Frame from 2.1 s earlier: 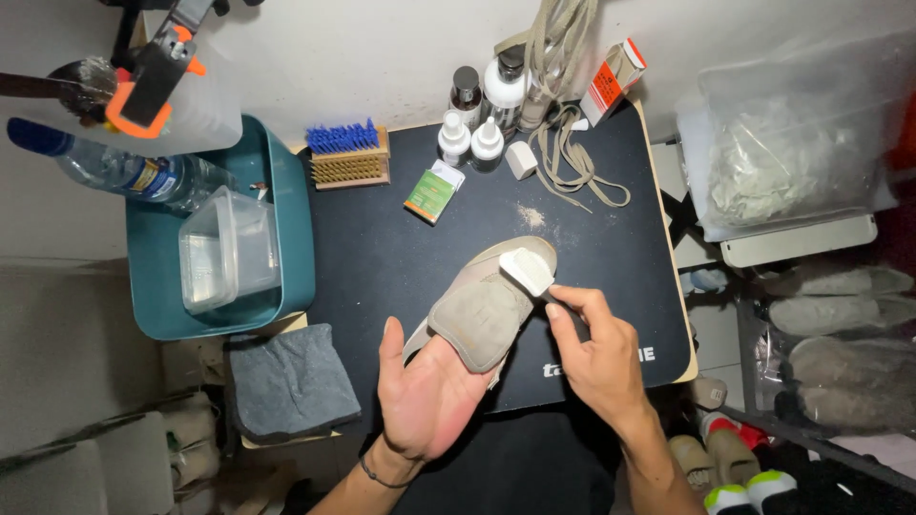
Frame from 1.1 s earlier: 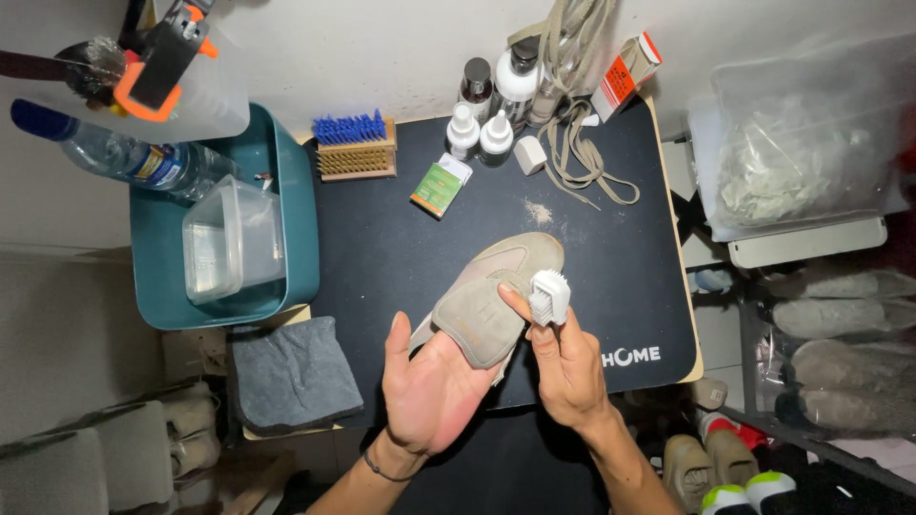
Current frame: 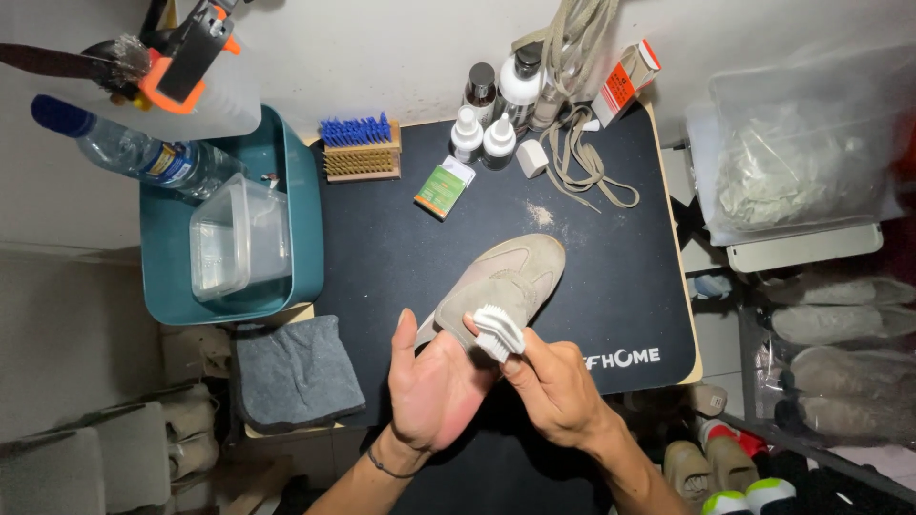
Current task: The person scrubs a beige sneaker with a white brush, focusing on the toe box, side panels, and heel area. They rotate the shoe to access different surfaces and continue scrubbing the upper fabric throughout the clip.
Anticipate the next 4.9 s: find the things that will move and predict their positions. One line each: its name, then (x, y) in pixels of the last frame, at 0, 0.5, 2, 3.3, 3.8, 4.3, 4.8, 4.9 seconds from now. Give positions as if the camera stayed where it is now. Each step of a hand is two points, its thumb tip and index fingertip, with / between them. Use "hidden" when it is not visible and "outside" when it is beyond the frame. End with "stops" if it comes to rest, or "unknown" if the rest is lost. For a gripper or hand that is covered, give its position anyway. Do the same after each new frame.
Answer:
white brush with black handle: (501, 336) (538, 327) (511, 345) (515, 326) (525, 310) (522, 330) (500, 367) (531, 321)
right hand: (508, 356)/(480, 320) (562, 340)/(548, 327) (528, 302)/(540, 315) (537, 286)/(549, 302) (553, 273)/(561, 285) (542, 285)/(554, 297) (520, 316)/(532, 326) (558, 284)/(565, 295)

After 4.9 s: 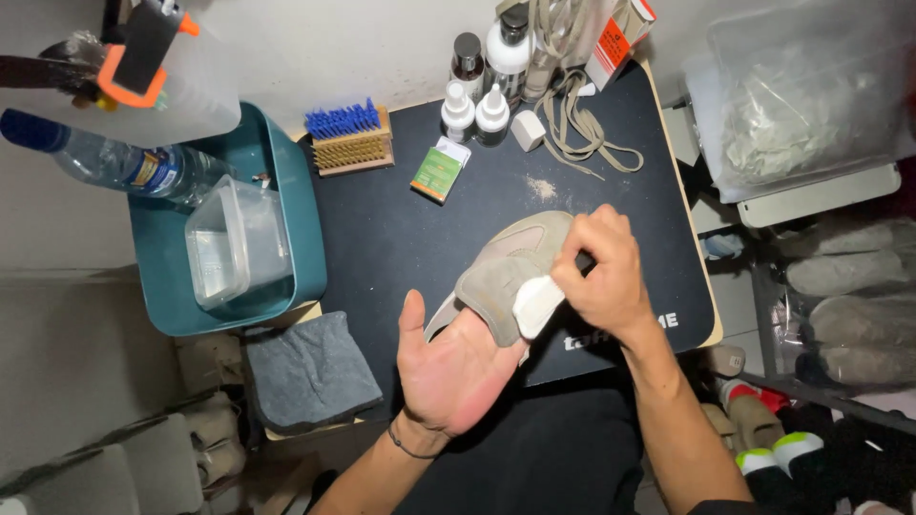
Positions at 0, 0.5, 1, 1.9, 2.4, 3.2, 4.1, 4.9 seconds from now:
white brush with black handle: (542, 300) (526, 337) (515, 342) (521, 331) (502, 294) (501, 304) (508, 301) (513, 282)
left hand: (414, 285)/(527, 254) (416, 290)/(528, 257) (421, 290)/(535, 261) (423, 290)/(497, 247) (430, 290)/(500, 247) (415, 296)/(529, 261) (408, 289)/(529, 254) (402, 289)/(527, 252)
right hand: (567, 259)/(576, 270) (546, 284)/(559, 294) (534, 287)/(549, 299) (542, 279)/(555, 293) (524, 256)/(544, 277) (515, 264)/(533, 281) (505, 258)/(525, 268) (509, 245)/(531, 259)

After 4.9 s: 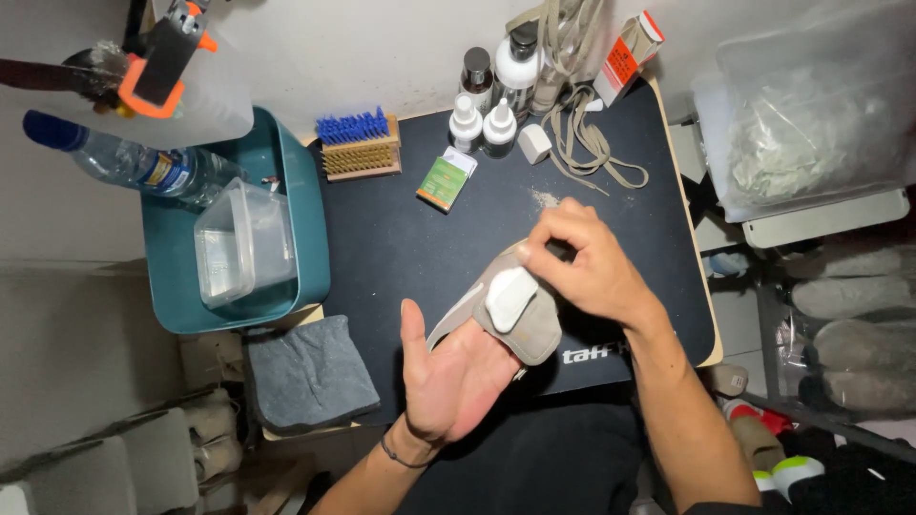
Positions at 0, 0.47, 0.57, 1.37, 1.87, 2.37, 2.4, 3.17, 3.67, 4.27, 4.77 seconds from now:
beige sneaker: (510, 308) (507, 304) (510, 308) (513, 299) (517, 301) (519, 298) (517, 298) (523, 292) (531, 303) (515, 313) (518, 306)
white brush with black handle: (515, 293) (494, 331) (514, 289) (509, 302) (513, 295) (551, 254) (548, 257) (522, 351) (582, 284) (573, 298) (515, 379)
left hand: (405, 296)/(530, 264) (409, 297)/(530, 272) (404, 298)/(531, 265) (400, 298)/(526, 269) (400, 301)/(532, 270) (404, 298)/(530, 272) (403, 298)/(531, 272) (410, 295)/(539, 271) (451, 303)/(542, 282) (494, 309)/(531, 279) (495, 306)/(538, 295)
right hand: (513, 256)/(533, 271) (496, 283)/(521, 297) (525, 250)/(542, 267) (555, 325)/(541, 308) (558, 322)/(546, 304) (586, 281)/(580, 272) (578, 292)/(570, 280) (569, 360)/(553, 346) (618, 317)/(610, 301) (608, 333)/(604, 315) (564, 396)/(551, 379)

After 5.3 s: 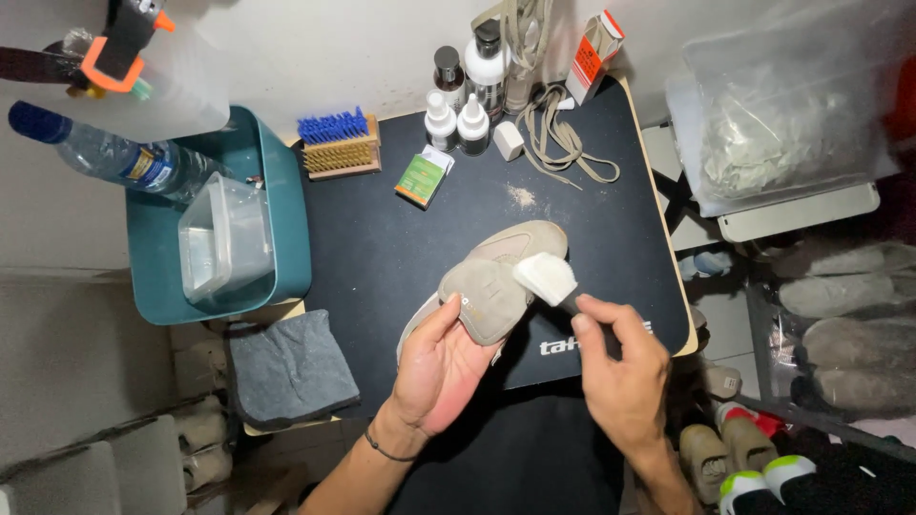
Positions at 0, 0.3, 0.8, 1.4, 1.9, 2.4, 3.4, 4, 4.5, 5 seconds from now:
beige sneaker: (484, 295) (484, 293) (488, 291) (488, 287) (485, 281) (485, 280) (445, 306) (433, 314) (440, 299) (443, 298)
white brush with black handle: (552, 283) (562, 271) (472, 381) (469, 393) (511, 316) (512, 317) (500, 284) (462, 280) (485, 229) (490, 225)
left hand: (458, 293)/(495, 263) (459, 290)/(497, 260) (456, 288)/(500, 270) (455, 286)/(496, 261) (433, 277)/(493, 259) (456, 291)/(496, 280) (444, 311)/(433, 328) (443, 304)/(453, 273) (445, 301)/(447, 254) (444, 297)/(444, 246)
right hand: (584, 321)/(582, 306) (591, 308)/(590, 293) (522, 386)/(506, 374) (518, 390)/(501, 376) (555, 336)/(544, 320) (556, 335)/(546, 318) (529, 301)/(520, 291) (500, 290)/(491, 278) (520, 247)/(515, 231) (524, 244)/(521, 230)

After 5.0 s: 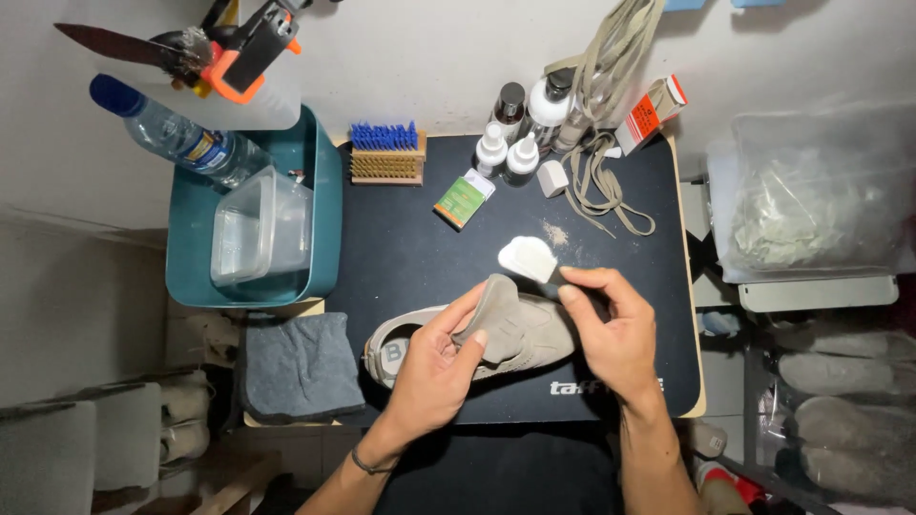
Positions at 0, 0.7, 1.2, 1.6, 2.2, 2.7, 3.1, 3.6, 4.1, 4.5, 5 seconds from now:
white brush with black handle: (535, 265) (514, 360) (516, 342) (550, 330) (536, 344) (535, 356) (548, 318) (513, 340) (523, 392) (530, 388) (579, 342)
left hand: (485, 332)/(491, 281) (493, 334)/(497, 286) (485, 329)/(498, 351) (493, 332)/(524, 333) (495, 334)/(526, 319) (497, 346)/(526, 314) (497, 358)/(526, 327) (498, 361)/(523, 338) (496, 359)/(521, 346) (496, 357)/(522, 329) (495, 361)/(519, 324)
right hand: (567, 290)/(566, 276) (547, 357)/(541, 343) (555, 354)/(547, 340) (584, 364)/(581, 347) (573, 378)/(567, 359) (575, 387)/(564, 369) (578, 352)/(576, 337) (550, 370)/(541, 351) (564, 416)/(557, 399) (568, 415)/(562, 397) (608, 381)/(606, 363)

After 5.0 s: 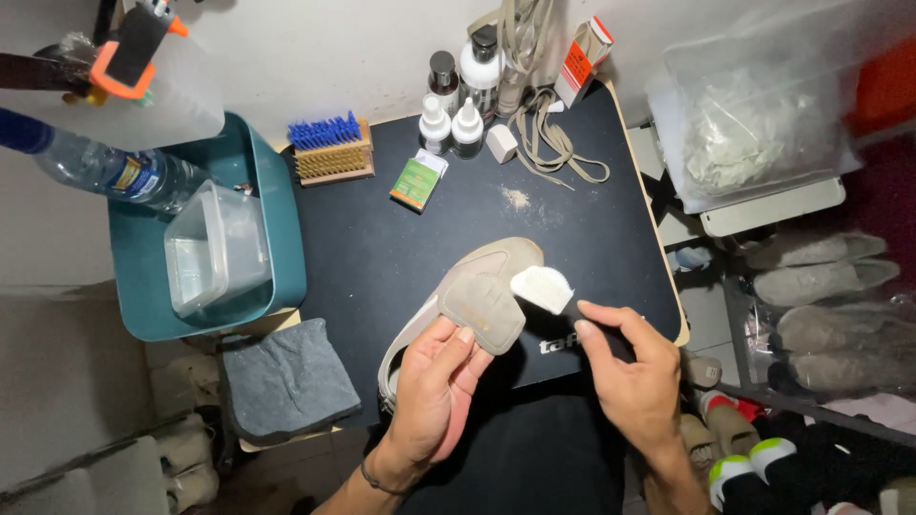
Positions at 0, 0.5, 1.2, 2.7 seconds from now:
beige sneaker: (464, 309) (473, 308) (474, 326) (467, 335)
white brush with black handle: (551, 293) (515, 338) (525, 324) (511, 274)
left hand: (470, 326)/(489, 287) (476, 328)/(492, 291) (480, 338)/(489, 290) (483, 345)/(490, 299)
right hand: (586, 325)/(581, 308) (558, 356)/(548, 340) (568, 352)/(558, 333) (550, 299)/(541, 284)

